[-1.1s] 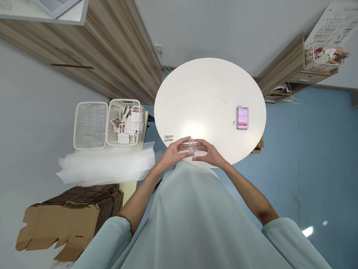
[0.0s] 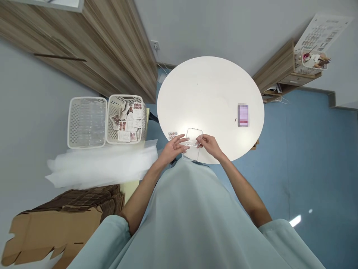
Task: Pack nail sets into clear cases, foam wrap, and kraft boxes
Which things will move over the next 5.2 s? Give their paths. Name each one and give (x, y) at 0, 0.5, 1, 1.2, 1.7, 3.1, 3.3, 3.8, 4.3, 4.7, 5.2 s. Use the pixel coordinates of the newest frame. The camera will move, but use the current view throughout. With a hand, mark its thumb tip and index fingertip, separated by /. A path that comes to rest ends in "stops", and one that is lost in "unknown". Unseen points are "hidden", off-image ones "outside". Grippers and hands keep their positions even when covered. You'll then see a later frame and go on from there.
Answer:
clear hinged plastic case: (193, 144) (162, 148) (149, 152) (153, 150) (182, 139) (197, 141) (196, 144) (193, 143) (194, 143) (191, 140) (179, 138)
press-on nail set card: (173, 135) (173, 135) (173, 136) (175, 136) (200, 132) (197, 147) (196, 150) (193, 143) (194, 143) (191, 140) (179, 138)
left hand: (188, 147)/(187, 135) (159, 151)/(158, 145) (144, 155)/(143, 149) (149, 151)/(149, 146) (178, 140)/(177, 136) (192, 141)/(193, 135) (190, 144)/(192, 138) (185, 136)/(189, 136) (188, 138)/(189, 133) (187, 145)/(184, 140) (177, 141)/(173, 139)
right hand: (197, 137)/(197, 141) (180, 136)/(180, 134) (176, 138)/(176, 132) (179, 137)/(179, 132) (203, 132)/(206, 130) (205, 126)/(204, 133) (202, 125)/(202, 133) (201, 147)/(200, 144) (199, 149)/(199, 152) (196, 146)/(197, 150) (182, 142)/(184, 146)

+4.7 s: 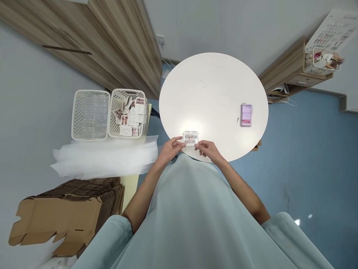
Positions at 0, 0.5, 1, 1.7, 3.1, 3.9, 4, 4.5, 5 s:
clear hinged plastic case: (190, 138) (179, 135) stops
press-on nail set card: (190, 138) (179, 135) stops
white foam wrap sheet: hidden hidden hidden (101, 158) (70, 167) (176, 123) (185, 120) (214, 126) (209, 119)
left hand: (186, 143)/(183, 138) (177, 138)/(173, 136) (173, 138)/(172, 135) (128, 160)/(123, 157) (81, 167)/(89, 162) (173, 134)/(173, 129) (182, 129)/(174, 119) (204, 127)/(198, 120) (197, 132)/(191, 121)
right hand: (195, 144)/(196, 148) (182, 139)/(183, 144) (180, 138)/(181, 144) (152, 144)/(156, 147) (114, 146)/(123, 142) (202, 115)/(199, 115) (216, 114)/(211, 113) (230, 125)/(228, 120) (220, 130)/(219, 126)

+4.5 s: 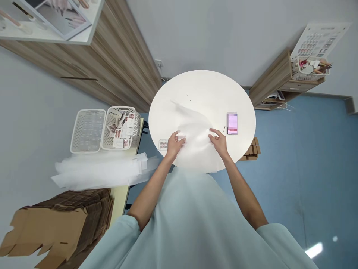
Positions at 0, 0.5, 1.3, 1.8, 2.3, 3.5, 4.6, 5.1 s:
clear hinged plastic case: (163, 144) (163, 144) (163, 144) (164, 146) (183, 145) hidden hidden hidden
press-on nail set card: (163, 144) (163, 144) (163, 144) (164, 146) (184, 145) hidden hidden hidden
white foam wrap sheet: (196, 136) (194, 130) (194, 124) (194, 127) (197, 128) (188, 119) (187, 124) (190, 122)
left hand: (185, 138)/(181, 131) (182, 142)/(177, 132) (177, 145)/(181, 142) (165, 151)/(169, 143) (182, 150)/(187, 141) (184, 145)/(184, 145) (184, 149)/(187, 142) (184, 155)/(189, 145)
right hand: (209, 135)/(209, 129) (204, 139)/(206, 135) (202, 151)/(208, 146) (205, 149)/(212, 146) (206, 154)/(208, 154) (182, 153)/(181, 156) (189, 148)/(191, 150) (190, 148)/(192, 149)

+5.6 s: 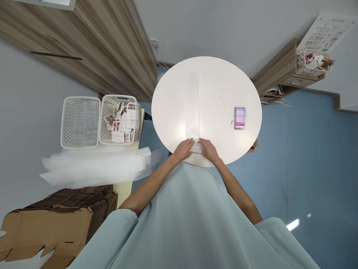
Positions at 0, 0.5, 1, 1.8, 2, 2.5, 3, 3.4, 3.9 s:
white foam wrap sheet: (194, 120) (192, 118) (193, 116) (193, 121) (193, 128) (193, 124) (193, 122) (193, 131) (193, 128)
left hand: (190, 151)/(195, 142) (189, 141)/(189, 138) (188, 135)/(185, 132) (192, 145)/(192, 138) (193, 156)/(192, 145) (189, 139)/(186, 144) (189, 139)/(194, 132) (192, 154)/(193, 142) (189, 140)/(187, 141)
right hand: (203, 149)/(197, 143) (199, 139)/(198, 138) (198, 134)/(199, 134) (195, 148)/(193, 139) (195, 155)/(194, 146) (198, 139)/(198, 140) (196, 140)/(193, 133) (195, 153)/(193, 144) (198, 140)/(197, 139)

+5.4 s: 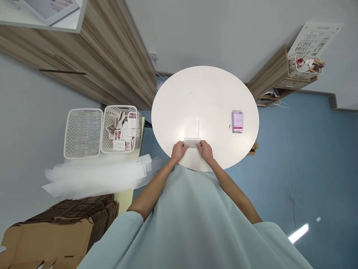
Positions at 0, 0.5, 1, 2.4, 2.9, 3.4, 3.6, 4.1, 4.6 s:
white foam wrap sheet: (192, 137) (192, 135) (192, 147) (176, 145) (173, 145) stops
kraft cardboard box blank: (48, 244) (48, 244) (48, 244) (48, 244) (48, 244) (48, 244) (48, 244) (54, 248) (51, 250)
left hand: (189, 145)/(186, 148) (189, 144)/(192, 137) (190, 160)/(190, 150) (172, 148)/(170, 146) (163, 156)/(162, 154) (129, 207)/(129, 203) (97, 236)/(96, 232) (89, 246)/(91, 238) (83, 247)/(91, 237)
right hand: (197, 143)/(197, 145) (194, 144)/(192, 137) (195, 160)/(193, 151) (180, 150)/(179, 145) (181, 153)/(180, 150) (171, 172)/(173, 172) (157, 190)/(159, 189) (108, 240)/(107, 241) (93, 245)/(93, 243)

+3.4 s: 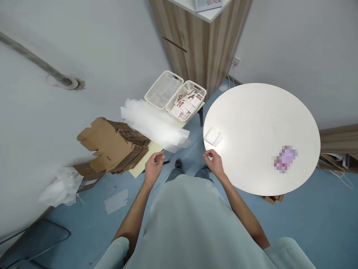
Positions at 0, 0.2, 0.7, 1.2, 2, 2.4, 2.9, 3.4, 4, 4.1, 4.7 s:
kraft cardboard box blank: (105, 144) (105, 144) (106, 146) (105, 146) (92, 148) (106, 131) (233, 145) (247, 149) (244, 149) stops
left hand: (163, 156)/(163, 153) (134, 158)/(134, 155) (122, 161)/(125, 157) (118, 158)/(125, 157) (63, 155)/(75, 146) (65, 151)/(74, 138) (229, 155)/(247, 159) (233, 160)/(241, 163) (222, 157)/(228, 155) (223, 156)/(227, 157) (224, 153)/(227, 153)
right hand: (205, 154)/(205, 155) (188, 159)/(189, 159) (140, 165)/(139, 166) (126, 162)/(126, 161) (118, 163)/(120, 160) (97, 129)/(124, 131) (271, 159)/(266, 160) (257, 169)/(254, 170) (255, 155)/(261, 150) (252, 152)/(257, 147) (236, 164)/(251, 151)

